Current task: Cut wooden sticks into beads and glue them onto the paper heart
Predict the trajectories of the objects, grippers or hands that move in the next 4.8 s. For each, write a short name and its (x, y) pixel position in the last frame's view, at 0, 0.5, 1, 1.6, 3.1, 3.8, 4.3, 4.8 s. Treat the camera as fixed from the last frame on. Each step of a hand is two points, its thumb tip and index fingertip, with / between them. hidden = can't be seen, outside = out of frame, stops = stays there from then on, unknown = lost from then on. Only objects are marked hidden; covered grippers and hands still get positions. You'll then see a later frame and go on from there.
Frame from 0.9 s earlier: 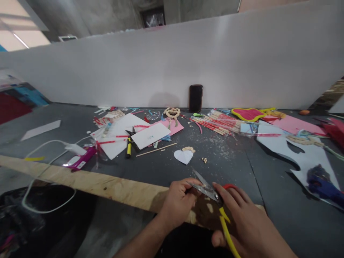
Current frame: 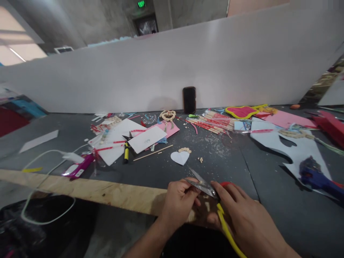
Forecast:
short wooden stick: (193, 186) (195, 190) (196, 186) (196, 186) (200, 182) (199, 188) (201, 184) (203, 181)
left hand: (200, 186)/(203, 194) (206, 191)/(205, 199) (203, 186)/(205, 193) (205, 186)/(204, 192) (203, 181)/(204, 191) (206, 186)/(203, 196) (204, 181)/(205, 196) (206, 179)/(206, 192)
right hand: (213, 209)/(212, 184) (213, 209)/(213, 189) (210, 211)/(213, 182) (214, 204)/(212, 188) (212, 200)/(215, 201) (210, 217)/(213, 183) (215, 199)/(217, 198) (216, 196)/(220, 203)

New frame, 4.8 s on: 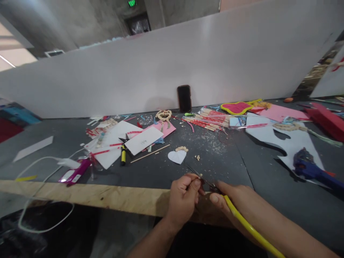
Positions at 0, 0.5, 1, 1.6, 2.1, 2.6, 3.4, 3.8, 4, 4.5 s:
scissors with red and yellow handles: (219, 192) (218, 188) (218, 193) (221, 186) (234, 166) (230, 162) stops
short wooden stick: (199, 178) (196, 183) (197, 186) hidden hidden hidden hidden hidden hidden hidden
left hand: (202, 176)/(202, 189) (201, 176)/(200, 181) (203, 180)/(202, 191) (212, 186)/(213, 196) (185, 163)/(186, 166) (173, 119)/(175, 120) (183, 114)/(182, 117) (196, 150)/(197, 154) (197, 152)/(198, 156) (195, 155)/(196, 157)
right hand: (212, 193)/(217, 199) (214, 202)/(212, 181) (212, 200)/(212, 181) (214, 187)/(219, 189) (234, 172)/(232, 160) (234, 167)/(230, 156) stops

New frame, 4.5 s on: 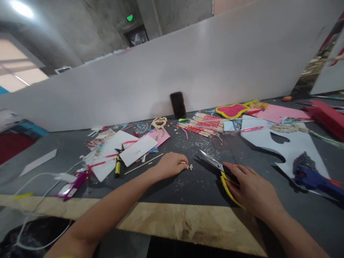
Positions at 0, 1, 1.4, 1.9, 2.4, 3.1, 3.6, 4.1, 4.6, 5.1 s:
scissors with red and yellow handles: (225, 172) (224, 171) (224, 170) (229, 174) (204, 206) (203, 214) (204, 213) (205, 222) (207, 214) (206, 220)
short wooden stick: hidden (185, 203) (181, 198) (177, 191) (177, 197) (177, 202) (178, 201) (178, 213) (183, 203) (181, 212)
left hand: (186, 164)/(188, 166) (184, 205)/(190, 206) (185, 205)/(193, 199) (175, 189)/(179, 193) (179, 192)/(181, 196) (183, 198)/(183, 204) (184, 199)/(184, 200) (188, 221)/(186, 220) (188, 202)/(187, 204) (188, 216)/(185, 214)
right hand: (228, 177)/(224, 165) (226, 177)/(224, 164) (226, 177)/(223, 163) (216, 188)/(222, 163) (204, 228)/(199, 194) (207, 223)/(196, 199) (204, 222)/(199, 201) (197, 245)/(197, 204) (203, 220)/(202, 201) (194, 246)/(198, 202)

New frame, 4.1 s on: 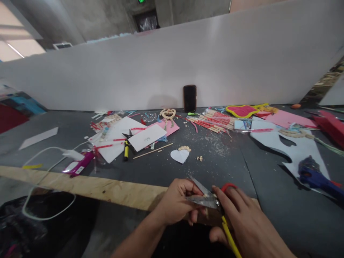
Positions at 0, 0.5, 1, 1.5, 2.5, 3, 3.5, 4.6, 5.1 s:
scissors with red and yellow handles: (220, 206) (221, 200) (222, 205) (221, 200) (223, 201) (225, 199) (233, 183) (240, 183) (242, 182)
short wooden stick: (197, 196) (200, 189) (199, 196) (202, 190) (204, 192) (205, 184) (183, 164) hidden (209, 148)
left hand: (207, 203)/(204, 203) (206, 188)/(203, 190) (207, 199)/(202, 198) (207, 191)/(204, 192) (210, 194)/(206, 197) (208, 186)/(207, 193) (189, 167)/(188, 170) (219, 158)/(218, 158) (222, 163)/(219, 165)
right hand: (212, 225)/(212, 190) (217, 205)/(215, 189) (210, 225)/(213, 189) (218, 206)/(216, 192) (219, 207)/(218, 197) (217, 203)/(219, 206) (228, 189)/(227, 172) (240, 188)/(240, 173) (240, 188)/(241, 173)

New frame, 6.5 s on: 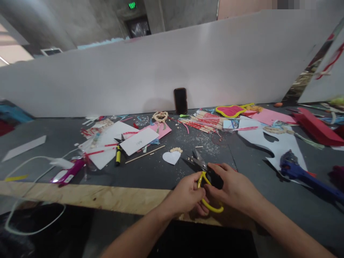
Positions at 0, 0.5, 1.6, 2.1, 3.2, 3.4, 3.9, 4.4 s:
scissors with red and yellow handles: (207, 174) (212, 176) (226, 153) stops
blue hot glue gun: (301, 173) (301, 173) (301, 173) (297, 173) (287, 177) (286, 181) (298, 180) (312, 172)
small wooden bead: hidden (192, 161) (191, 179) (193, 190) (195, 192) (193, 189) (194, 192) (195, 193)
left hand: (209, 193)/(213, 181) (195, 162)/(193, 160) (189, 181)/(192, 182) (192, 188)/(194, 188) (196, 192)/(195, 191) (195, 190)/(193, 190) (195, 191)/(194, 191) (195, 194)/(194, 193)
right hand: (210, 184)/(209, 165) (214, 187)/(213, 168) (228, 158)/(230, 152) (301, 181)/(303, 166) (294, 187)/(296, 177) (292, 189)/(296, 180) (313, 195)/(313, 185) (307, 189)/(308, 194)

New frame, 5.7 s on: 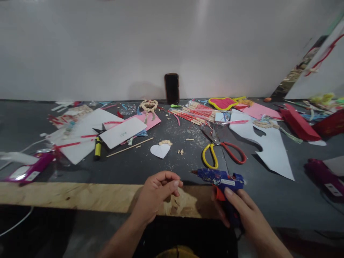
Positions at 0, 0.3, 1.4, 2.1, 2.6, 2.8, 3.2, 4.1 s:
scissors with red and yellow handles: (219, 146) (219, 146) (219, 146) (217, 145) (218, 143) (223, 140) (202, 183) (197, 194)
blue hot glue gun: (224, 183) (218, 193) hidden (264, 183) stops
small wooden bead: (181, 183) (180, 179) (176, 178) (177, 187) (171, 188) (173, 185) (175, 178) hidden
left hand: (179, 181)/(179, 180) (178, 177)/(179, 177) (176, 177)/(173, 176) (177, 185)/(175, 184) (170, 186)/(170, 184) (172, 184)/(172, 181) (176, 177)/(173, 175) (182, 185)/(172, 171)
right hand: (222, 188)/(214, 195) (221, 200)/(211, 199) unknown

